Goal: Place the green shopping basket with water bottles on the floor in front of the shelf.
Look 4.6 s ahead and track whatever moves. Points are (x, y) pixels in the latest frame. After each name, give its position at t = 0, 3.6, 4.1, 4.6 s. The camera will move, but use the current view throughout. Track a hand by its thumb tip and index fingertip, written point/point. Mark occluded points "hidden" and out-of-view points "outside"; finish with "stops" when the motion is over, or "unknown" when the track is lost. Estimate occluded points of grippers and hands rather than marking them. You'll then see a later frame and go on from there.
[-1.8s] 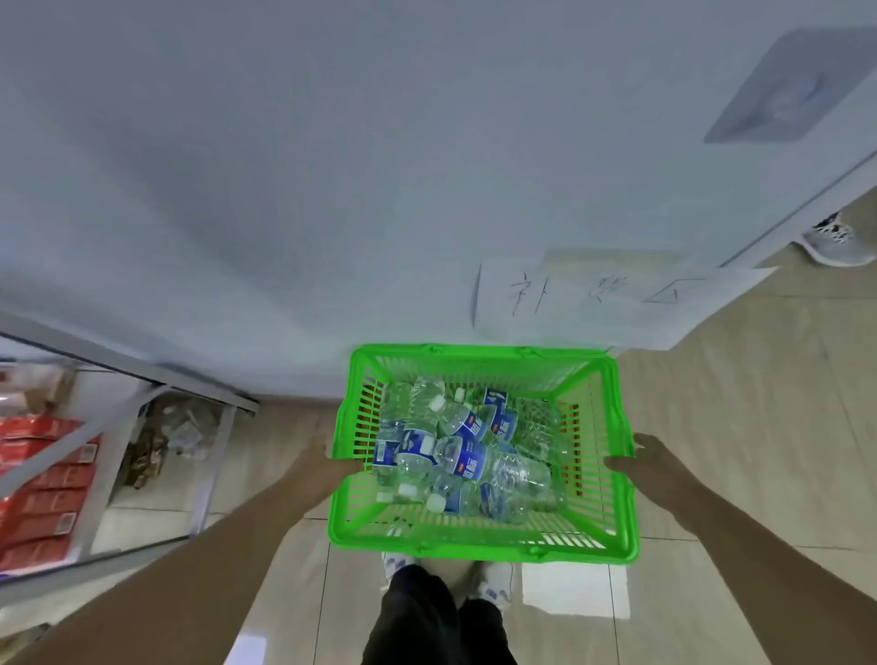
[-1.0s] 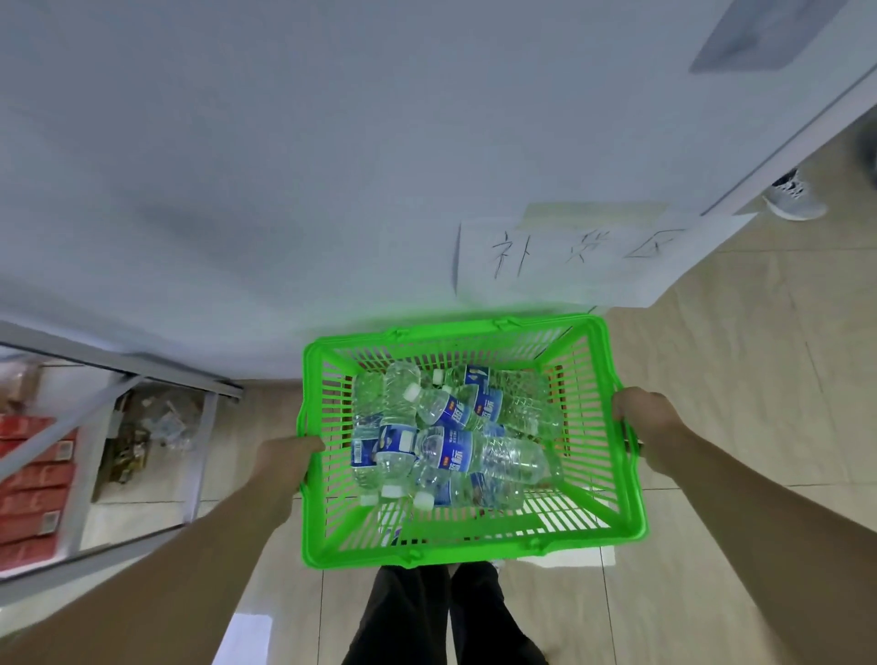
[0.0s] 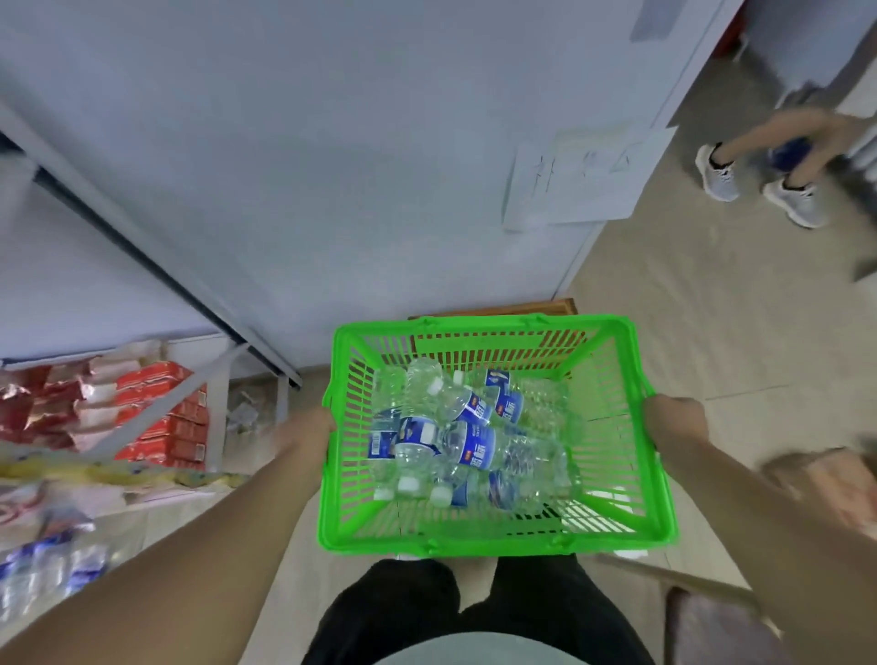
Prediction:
green shopping basket: (493, 439) outside (77, 622) (133, 576)
blue-label water bottle: (502, 451) outside (82, 634) (137, 588)
left hand: (332, 428)/(335, 431) outside unknown

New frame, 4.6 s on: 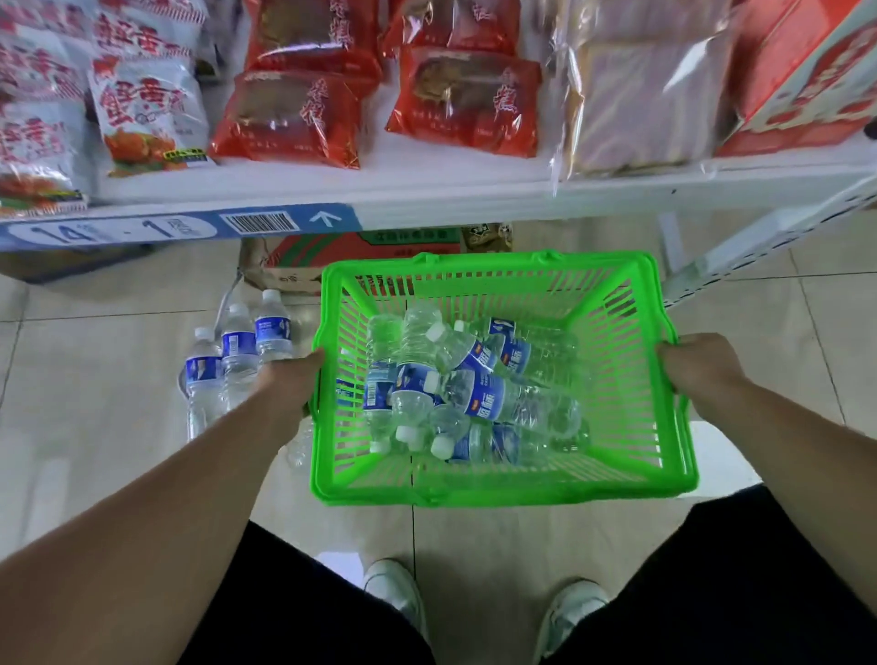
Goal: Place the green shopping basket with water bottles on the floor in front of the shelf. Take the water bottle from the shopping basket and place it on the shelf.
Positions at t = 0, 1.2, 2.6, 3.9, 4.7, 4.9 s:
green shopping basket: (499, 380) (556, 398) stops
blue-label water bottle: (510, 402) (493, 390) hidden hidden hidden hidden
left hand: (327, 346)/(321, 360) (468, 440)/(448, 431) unknown
right hand: (662, 352)/(665, 370) (507, 425)/(516, 374) unknown

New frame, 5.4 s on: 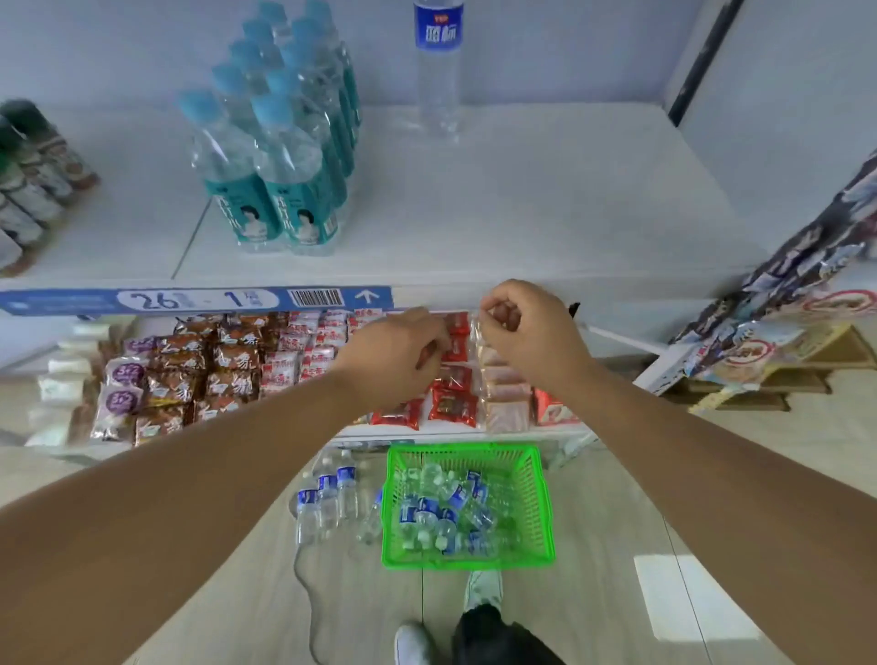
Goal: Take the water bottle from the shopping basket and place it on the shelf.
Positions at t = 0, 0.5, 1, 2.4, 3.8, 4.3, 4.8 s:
blue-label water bottle: hidden hidden hidden (476, 507) (520, 107) (514, 63) (505, 33)
left hand: (434, 350)/(443, 346) (409, 476)/(408, 489) (436, 518)/(431, 524) (468, 438)/(441, 459) (533, 209)/(510, 165) (527, 141)/(496, 105) (511, 115)/(496, 94)
right hand: (483, 317)/(482, 312) (472, 449)/(470, 441) (474, 495)/(473, 494) (450, 477)/(449, 449) outside/(523, 24) outside outside

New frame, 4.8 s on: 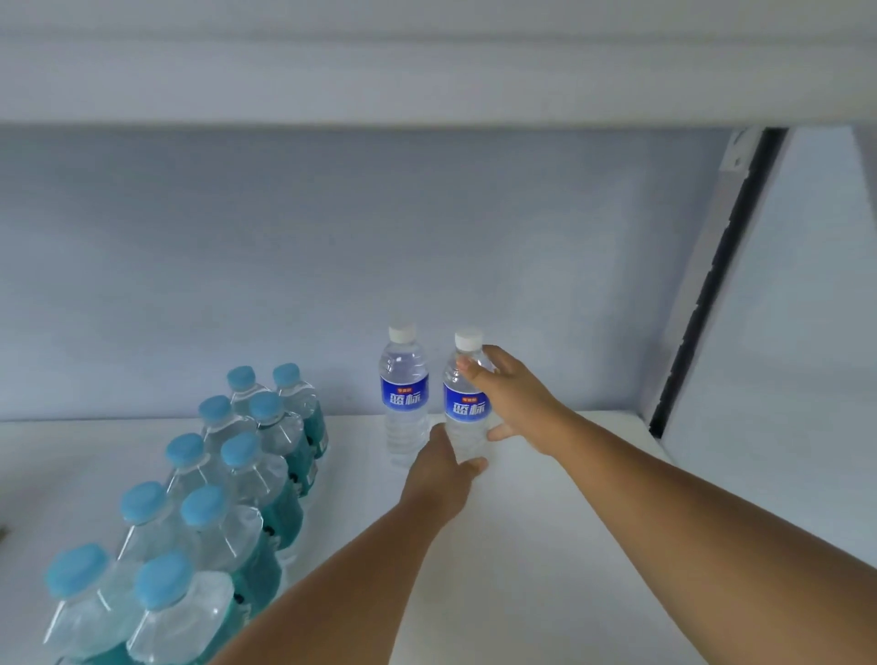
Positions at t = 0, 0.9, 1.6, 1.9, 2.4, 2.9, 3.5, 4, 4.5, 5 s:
left hand: (482, 457)/(466, 431) (471, 456)/(452, 447) outside outside outside outside outside outside outside outside
right hand: (458, 358)/(470, 352) (458, 350)/(485, 347) outside outside outside outside outside outside outside outside

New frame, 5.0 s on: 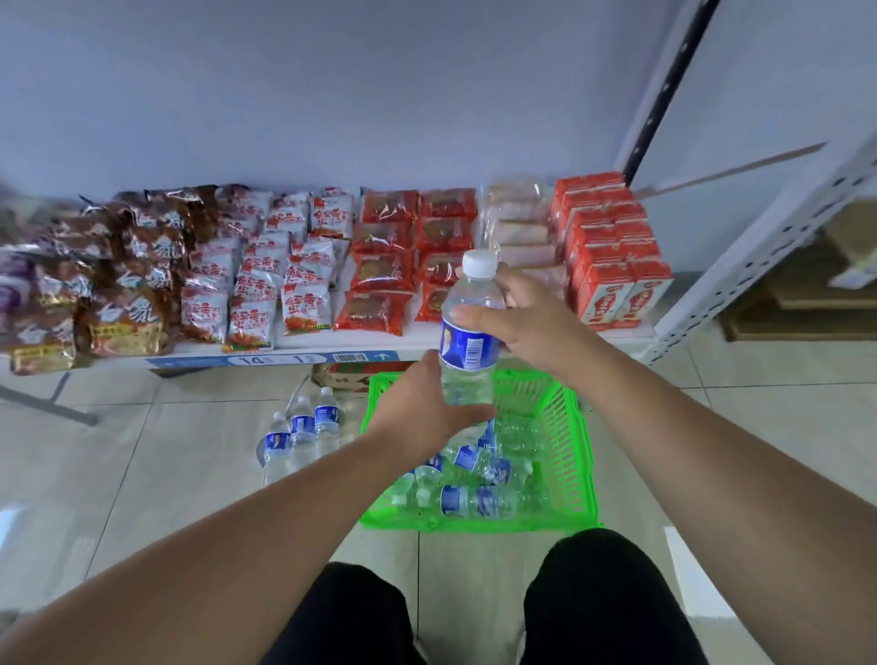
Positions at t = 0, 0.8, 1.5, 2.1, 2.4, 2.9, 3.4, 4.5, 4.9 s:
blue-label water bottle: (470, 340) hidden hidden hidden hidden outside outside outside outside

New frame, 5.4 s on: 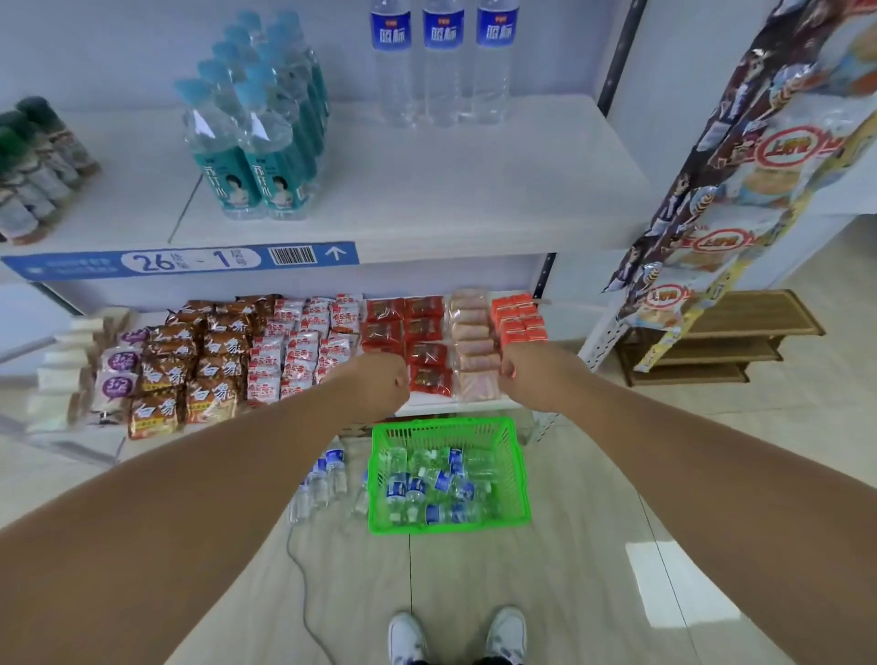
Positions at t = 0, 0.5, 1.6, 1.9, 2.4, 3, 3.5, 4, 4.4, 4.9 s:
blue-label water bottle: (452, 484) (452, 484) (453, 482) (454, 483) (452, 466) (458, 461) (461, 418) (466, 344) (512, 197) (574, 98)
left hand: (402, 381)/(396, 393) (411, 436)/(404, 449) (442, 475)/(431, 489) (445, 464)/(439, 481) (453, 461)/(441, 462) (457, 490)/(451, 475) (456, 466)/(450, 454) (457, 418)/(461, 393) (500, 297)/(498, 271) (562, 196)/(558, 165)
right hand: (506, 372)/(512, 383) (503, 426)/(509, 429) (470, 489)/(479, 479) (472, 496)/(475, 484) (460, 488)/(467, 476) (453, 455)/(456, 448) (453, 427)/(460, 408) (451, 356)/(466, 323) (491, 214)/(513, 173) (555, 120)/(566, 98)

